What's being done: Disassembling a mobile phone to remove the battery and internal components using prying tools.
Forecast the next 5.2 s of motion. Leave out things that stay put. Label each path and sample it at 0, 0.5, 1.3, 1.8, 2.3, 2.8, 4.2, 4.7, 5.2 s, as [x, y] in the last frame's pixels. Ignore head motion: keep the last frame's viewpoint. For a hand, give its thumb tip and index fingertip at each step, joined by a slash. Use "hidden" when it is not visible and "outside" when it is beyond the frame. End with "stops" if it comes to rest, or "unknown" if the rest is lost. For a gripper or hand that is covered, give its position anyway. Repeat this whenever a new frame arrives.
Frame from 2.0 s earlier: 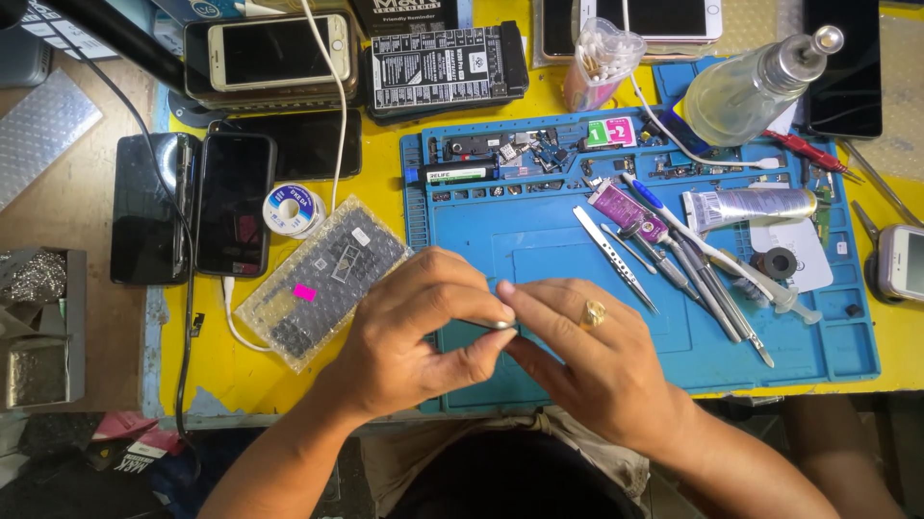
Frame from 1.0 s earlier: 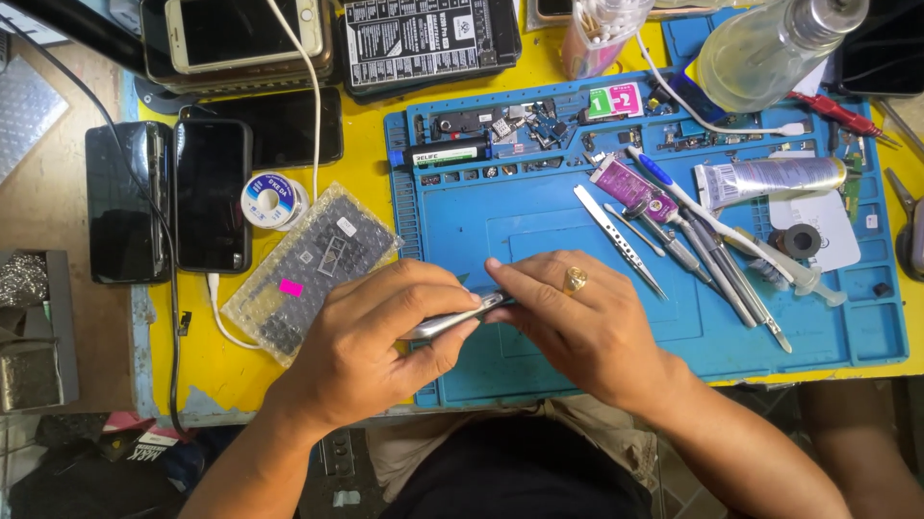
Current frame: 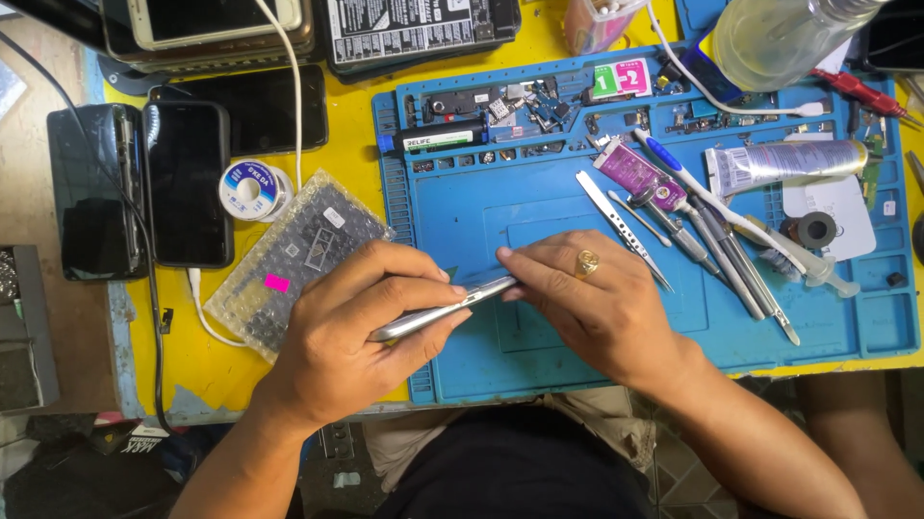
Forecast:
silver-edged OPPO smartphone without back cover: [455, 306] [454, 303] [541, 247] [472, 354] [462, 342] [471, 330] [661, 392] [611, 369] [530, 355]
left hand: [463, 314]/[457, 295] [461, 317]/[457, 296] [545, 408]/[537, 353] [481, 382]/[487, 347] [475, 378]/[471, 356] [479, 371]/[475, 348] [553, 387]/[562, 368] [502, 417]/[533, 397] [474, 420]/[490, 397]
right hand: [511, 281]/[504, 254] [519, 279]/[501, 260] [567, 273]/[559, 272] [498, 368]/[478, 319] [486, 383]/[467, 343] [494, 371]/[477, 325] [755, 348]/[729, 356] [717, 329]/[659, 306] [591, 386]/[546, 249]

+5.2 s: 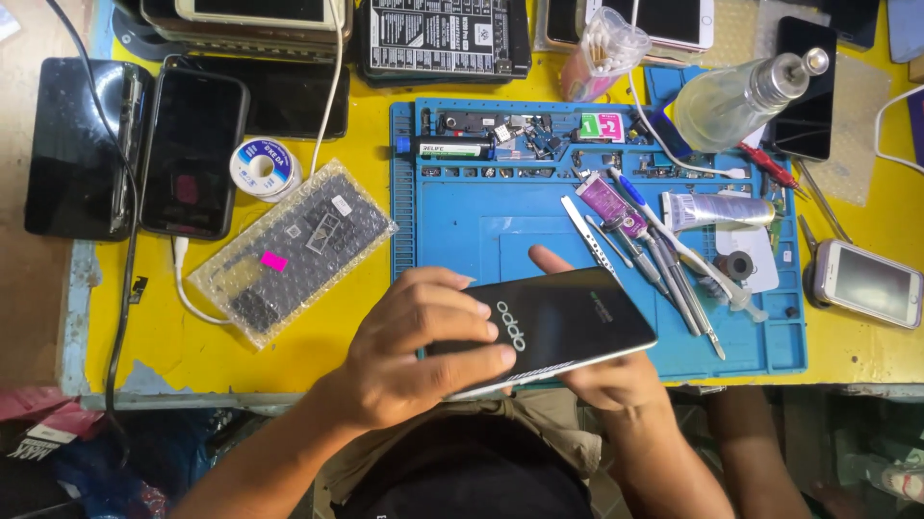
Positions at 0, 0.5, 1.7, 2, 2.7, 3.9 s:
silver-edged OPPO smartphone without back cover: [537, 330] [562, 336] [519, 346] [518, 340] [545, 344] [543, 290]
left hand: [496, 376]/[513, 355] [445, 359]/[458, 277] [534, 360]/[531, 331] [535, 356]/[529, 326] [560, 354]/[558, 337] [557, 307]/[555, 263]
right hand: [586, 359]/[543, 252] [600, 364]/[618, 295] [573, 348]/[548, 336] [564, 342]/[547, 331] [578, 355]/[562, 344] [563, 325]/[547, 281]

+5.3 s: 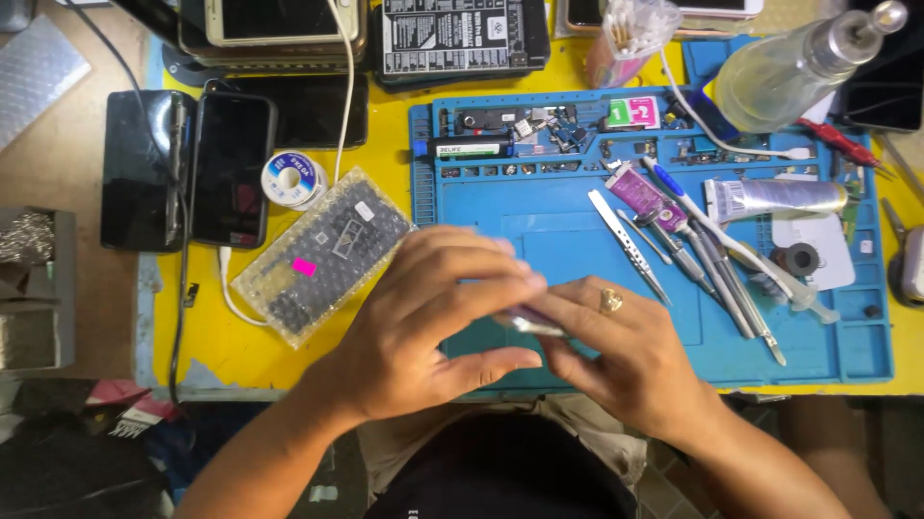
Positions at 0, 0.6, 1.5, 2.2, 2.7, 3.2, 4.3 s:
silver-edged OPPO smartphone without back cover: [528, 319] [499, 330] [502, 335] [497, 321] [506, 298] [551, 265] [486, 322]
left hand: [530, 359]/[527, 290] [512, 366]/[506, 348] [497, 372]/[508, 359] [516, 349]/[507, 332] [509, 315]/[490, 288] [501, 299]/[513, 271] [467, 296]/[488, 256]
right hand: [539, 335]/[524, 297] [517, 369]/[501, 334] [527, 378]/[516, 333] [537, 364]/[526, 317] [552, 330]/[539, 295] [568, 320]/[566, 302] [510, 353]/[489, 371]

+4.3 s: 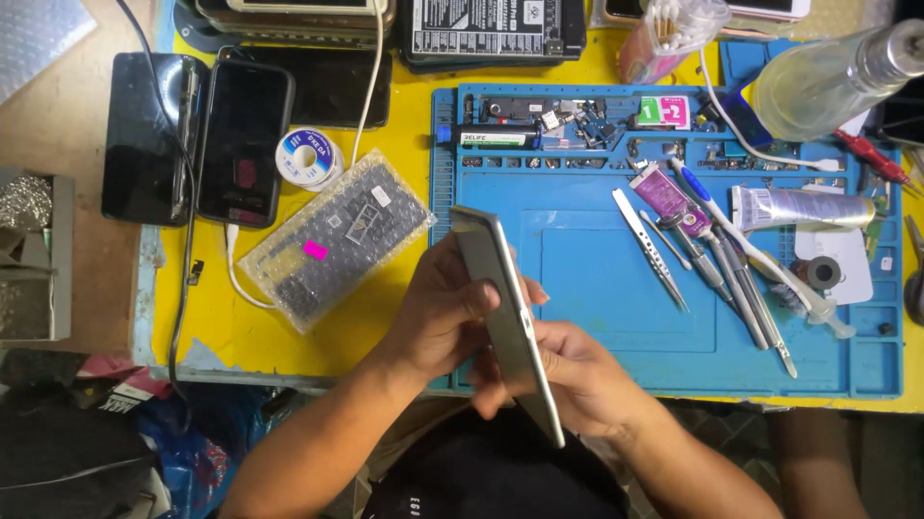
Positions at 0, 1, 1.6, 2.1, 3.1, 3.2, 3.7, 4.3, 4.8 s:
silver-edged OPPO smartphone without back cover: [508, 323] [476, 272] [464, 285] [521, 364] [504, 390] [495, 385] [502, 297] [525, 298] [522, 292]
left hand: [494, 296]/[513, 256] [473, 264]/[431, 239] [465, 289]/[417, 263] [497, 406]/[495, 383] [517, 390]/[532, 383] [512, 394]/[528, 370] [518, 309]/[515, 272] [544, 300]/[528, 283] [539, 281]/[530, 270]
right hand: [531, 357]/[506, 373] [550, 336]/[544, 316] [535, 330]/[546, 312] [579, 332]/[559, 314] [571, 345]/[552, 329] [573, 341]/[572, 334] [536, 347]/[543, 320] [569, 333]/[567, 327] [567, 324]/[561, 314]

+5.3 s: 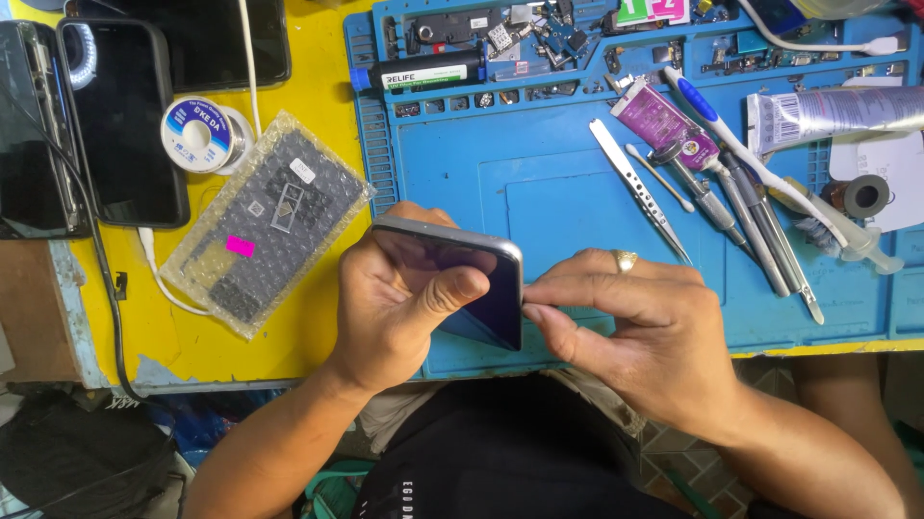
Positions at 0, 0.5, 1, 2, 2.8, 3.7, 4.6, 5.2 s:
silver-edged OPPO smartphone without back cover: [462, 283] [464, 282] [463, 281] [457, 287] [447, 283] [419, 331] [413, 295] [425, 321]
left hand: [482, 275]/[477, 260] [488, 276]/[478, 265] [487, 275]/[483, 256] [473, 272]/[475, 255] [454, 278]/[450, 263] [375, 335]/[369, 310] [388, 288]/[365, 292] [372, 344]/[374, 317]
right hand: [530, 318]/[524, 297] [529, 309]/[530, 307] [522, 297]/[529, 293] [512, 294]/[506, 270] [515, 322]/[493, 278] [475, 339]/[455, 319] [487, 306]/[463, 303] [487, 321]/[465, 322]

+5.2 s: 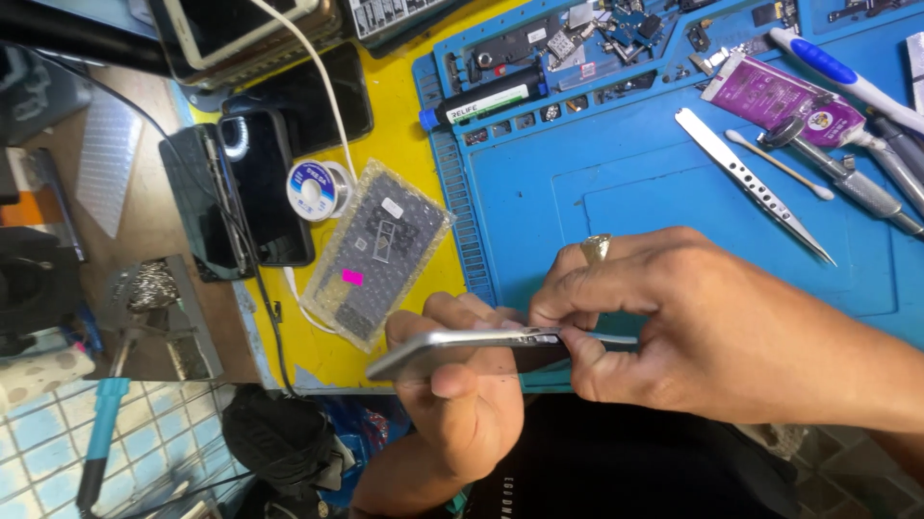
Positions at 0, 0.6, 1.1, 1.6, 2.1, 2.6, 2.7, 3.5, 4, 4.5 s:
silver-edged OPPO smartphone without back cover: [498, 350] [458, 415] [447, 452] [420, 432] [481, 353] [515, 277] [511, 274] [550, 303] [555, 298] [568, 284]
left hand: [446, 377]/[454, 346] [396, 498]/[403, 425] outside/[397, 468] [376, 415]/[403, 423] [482, 379]/[425, 287] [575, 331]/[439, 210] [569, 338]/[443, 207] [619, 337]/[476, 218] [607, 324]/[493, 219] [597, 304]/[513, 210]
right hand: [563, 348]/[540, 349] [559, 389]/[516, 418] [547, 416]/[481, 439] [510, 437]/[493, 404] [556, 359]/[543, 348] [580, 332]/[581, 309] [576, 339]/[573, 316] [630, 321]/[635, 264] [655, 297]/[651, 262] [675, 278]/[670, 251]

